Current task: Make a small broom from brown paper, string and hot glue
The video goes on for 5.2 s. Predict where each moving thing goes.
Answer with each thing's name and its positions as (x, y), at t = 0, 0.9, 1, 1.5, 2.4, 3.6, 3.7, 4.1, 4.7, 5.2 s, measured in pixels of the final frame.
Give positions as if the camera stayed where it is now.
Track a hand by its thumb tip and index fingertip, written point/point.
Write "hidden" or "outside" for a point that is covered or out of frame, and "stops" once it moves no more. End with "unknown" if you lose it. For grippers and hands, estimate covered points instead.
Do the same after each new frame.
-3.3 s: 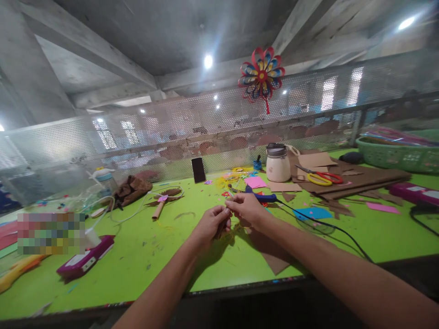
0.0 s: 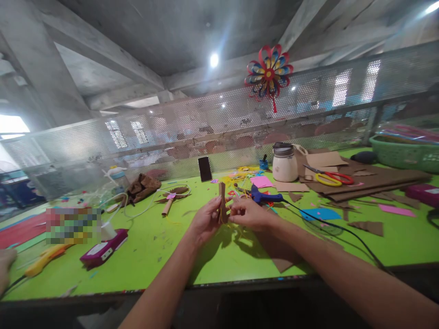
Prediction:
rolled brown paper broom with yellow string: (222, 204) (215, 199) (214, 198) (213, 199) (217, 202) (215, 201) (215, 201) (215, 204) stops
left hand: (222, 199)/(227, 198) (214, 195)/(216, 196) (214, 195)/(216, 195) (213, 194)/(215, 195) (214, 197)/(216, 197) (215, 199)/(217, 198) (214, 199)/(217, 199) (216, 200)/(222, 204) (211, 201)/(219, 199) (213, 202)/(219, 203)
right hand: (231, 217)/(236, 223) (230, 216)/(226, 216) (228, 220)/(228, 222) (225, 220)/(229, 225) (231, 229)/(230, 235) (229, 235)/(230, 243) (229, 233)/(230, 242) (233, 213)/(244, 225) (248, 218)/(241, 220) (264, 181)/(258, 181)

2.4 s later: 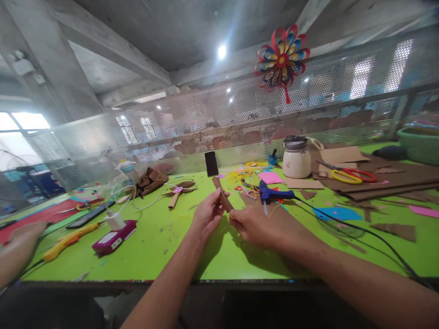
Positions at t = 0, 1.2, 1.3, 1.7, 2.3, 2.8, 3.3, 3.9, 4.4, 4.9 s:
rolled brown paper broom with yellow string: (224, 196) (222, 195) (222, 195) (222, 198) (218, 198) (221, 200) (224, 203) (225, 205) (230, 206) (230, 206)
blue hot glue gun: (271, 194) (271, 194) (271, 194) (271, 194) (271, 194) (271, 194) (264, 192) (262, 194) (257, 196) (257, 197)
left hand: (220, 191)/(222, 191) (221, 193)/(224, 192) (221, 193)/(224, 193) (222, 194)/(229, 199) (217, 195)/(226, 194) (219, 196)/(225, 197) (222, 199)/(227, 201) (226, 200)/(231, 207) (230, 201)/(235, 208) (232, 203)/(236, 209)
right hand: (238, 225)/(237, 230) (235, 230)/(236, 239) (236, 228)/(237, 237) (240, 208)/(252, 221) (256, 214)/(248, 216) (274, 176)/(267, 176) (272, 198)/(271, 192) (267, 198)/(264, 210) (260, 199)/(264, 213) (260, 198)/(265, 214)

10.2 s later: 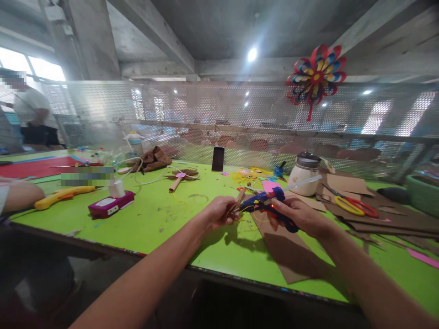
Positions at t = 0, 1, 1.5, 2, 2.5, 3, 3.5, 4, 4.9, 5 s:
rolled brown paper broom with yellow string: (236, 204) (235, 202) (235, 201) (235, 201) (235, 202) (235, 201) (233, 199) (232, 195) (239, 191) (239, 192)
blue hot glue gun: (270, 201) (271, 197) (271, 199) (270, 201) (271, 201) (273, 196) (287, 186) (284, 192) (274, 198) (274, 199)
left hand: (237, 202)/(238, 209) (238, 199)/(239, 208) (237, 199)/(240, 205) (237, 199)/(238, 204) (237, 200)/(238, 205) (237, 199)/(239, 207) (235, 196)/(237, 204) (232, 190)/(234, 197) (238, 188)/(240, 194) (239, 189)/(240, 195)
right hand: (271, 203)/(273, 225) (272, 197)/(274, 219) (271, 198)/(274, 221) (270, 202)/(273, 225) (271, 201)/(273, 224) (273, 196)/(277, 220) (282, 184)/(281, 202) (282, 199)/(284, 198) (281, 200)/(278, 194) (279, 196)/(276, 193)

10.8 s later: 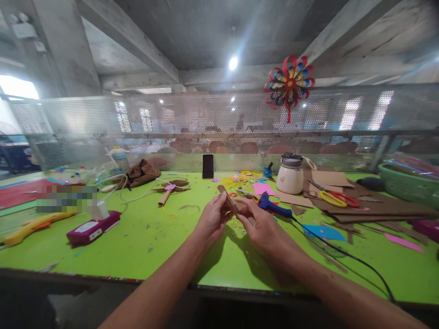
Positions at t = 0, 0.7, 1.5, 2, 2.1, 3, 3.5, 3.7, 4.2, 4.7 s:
rolled brown paper broom with yellow string: (229, 201) (220, 203) (236, 214) (239, 214) (239, 215) (237, 209) (207, 189) (197, 178) (207, 181) (202, 191)
left hand: (228, 193)/(228, 200) (221, 192)/(226, 197) (239, 202)/(248, 210) (246, 206)/(251, 216) (246, 206)/(249, 214) (247, 205)/(250, 216) (206, 180)/(211, 183) (194, 171)/(198, 172) (207, 174)/(208, 175) (200, 181)/(202, 186)
right hand: (239, 217)/(233, 202) (242, 213)/(245, 222) (252, 195)/(250, 205) (247, 208)/(240, 196) (250, 208)/(243, 196) (259, 200)/(251, 197) (258, 181)/(259, 185) (262, 183)/(262, 183) (215, 211)/(214, 214) (215, 226)/(215, 235)

